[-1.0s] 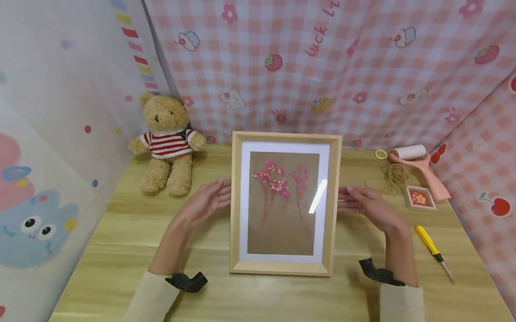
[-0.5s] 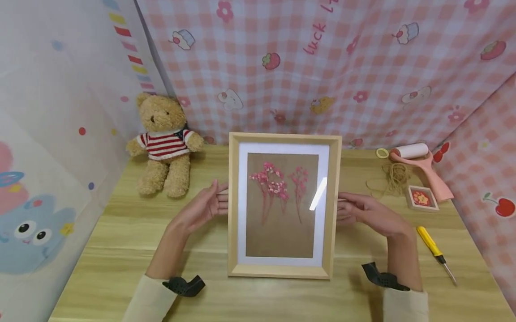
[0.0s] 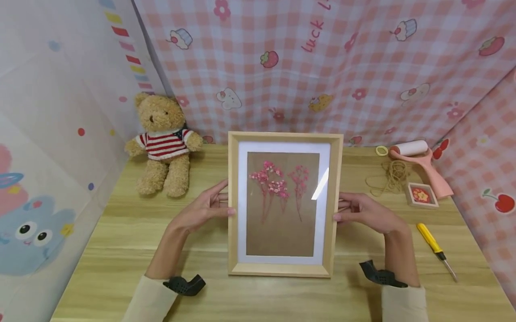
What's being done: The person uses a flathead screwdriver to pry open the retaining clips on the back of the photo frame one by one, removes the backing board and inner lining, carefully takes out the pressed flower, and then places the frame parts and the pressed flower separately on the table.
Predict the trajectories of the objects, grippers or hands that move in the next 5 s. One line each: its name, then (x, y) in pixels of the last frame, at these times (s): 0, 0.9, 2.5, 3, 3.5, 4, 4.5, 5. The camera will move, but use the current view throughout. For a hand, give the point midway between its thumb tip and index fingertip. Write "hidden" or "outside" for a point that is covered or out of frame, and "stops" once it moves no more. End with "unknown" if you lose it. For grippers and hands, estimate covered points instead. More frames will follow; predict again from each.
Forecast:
wooden photo frame: (283, 204) (284, 197) (287, 183) (287, 206) (282, 222) (276, 226) (274, 224) (274, 221)
left hand: (235, 192) (232, 189) (218, 177) (210, 171) (219, 184) (222, 190) (227, 190) (235, 192)
right hand: (323, 206) (329, 206) (338, 181) (335, 188) (330, 196) (320, 198) (315, 196) (313, 193)

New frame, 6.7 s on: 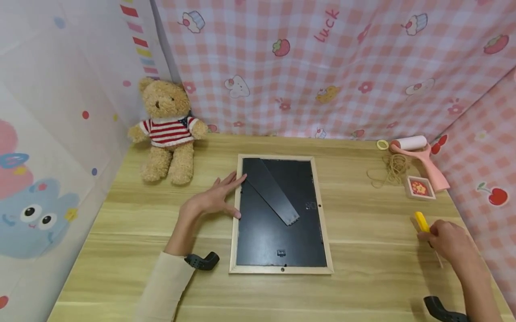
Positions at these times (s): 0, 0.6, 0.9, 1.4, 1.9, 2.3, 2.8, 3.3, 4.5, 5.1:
yellow-handled screwdriver: (427, 234) (360, 195) (340, 194) (279, 193) (266, 192) (263, 190) (257, 188) (253, 185) (282, 166) (321, 164)
right hand: (418, 233) (351, 191) (332, 191) (273, 191) (261, 189) (257, 188) (252, 188) (246, 187) (270, 167) (306, 159)

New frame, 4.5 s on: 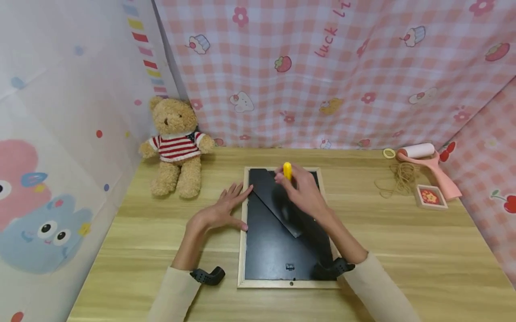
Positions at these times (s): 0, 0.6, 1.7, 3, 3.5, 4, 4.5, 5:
wooden photo frame: (287, 224) (288, 225) (286, 225) (295, 209) stops
yellow-handled screwdriver: (287, 176) (326, 174) (348, 181) (371, 228) (374, 237) (364, 208) (313, 199) (290, 195)
left hand: (250, 204) (249, 244) (238, 233) (239, 198) (242, 190) (244, 200) stops
right hand: (275, 178) (311, 169) (335, 181) (355, 226) (357, 234) (352, 196) (308, 195) (285, 193)

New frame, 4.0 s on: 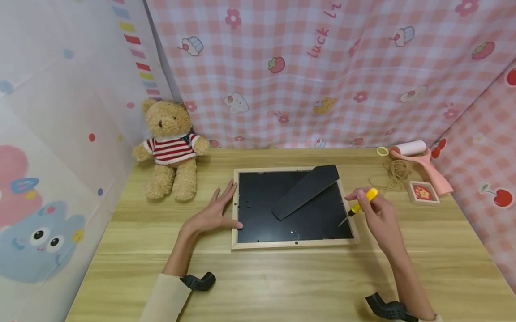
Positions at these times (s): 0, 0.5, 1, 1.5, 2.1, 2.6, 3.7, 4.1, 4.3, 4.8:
yellow-handled screwdriver: (359, 206) (309, 198) (286, 195) (262, 204) (258, 202) (253, 201) (248, 196) (241, 196) (237, 194) (244, 191)
right hand: (347, 194) (304, 194) (281, 193) (258, 201) (253, 200) (248, 201) (241, 199) (238, 198) (236, 197) (240, 193)

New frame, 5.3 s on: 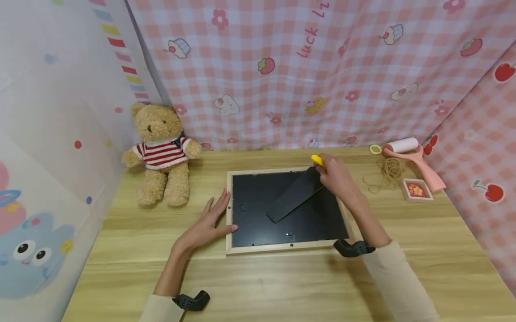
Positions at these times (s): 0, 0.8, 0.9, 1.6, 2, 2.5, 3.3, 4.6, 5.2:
wooden photo frame: (286, 208) (287, 208) (286, 210) (286, 213) (289, 219) stops
yellow-handled screwdriver: (322, 164) (318, 168) (321, 171) (335, 184) (343, 202) (350, 222) (348, 230) (280, 179) (271, 180)
left hand: (234, 207) (232, 229) (228, 230) (231, 222) (241, 215) (243, 202) (244, 193) (247, 209) unknown
right hand: (312, 166) (306, 170) (309, 173) (323, 187) (331, 208) (335, 230) (332, 235) (275, 178) (267, 179)

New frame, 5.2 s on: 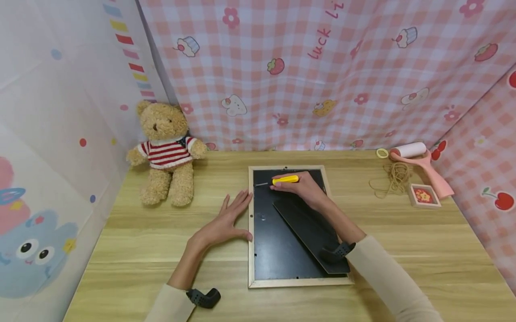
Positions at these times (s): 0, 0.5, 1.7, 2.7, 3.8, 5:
yellow-handled screwdriver: (277, 182) (271, 178) (260, 175) (277, 182) (288, 249) (268, 249)
right hand: (272, 181) (266, 180) (255, 181) (271, 184) (282, 245) (260, 248)

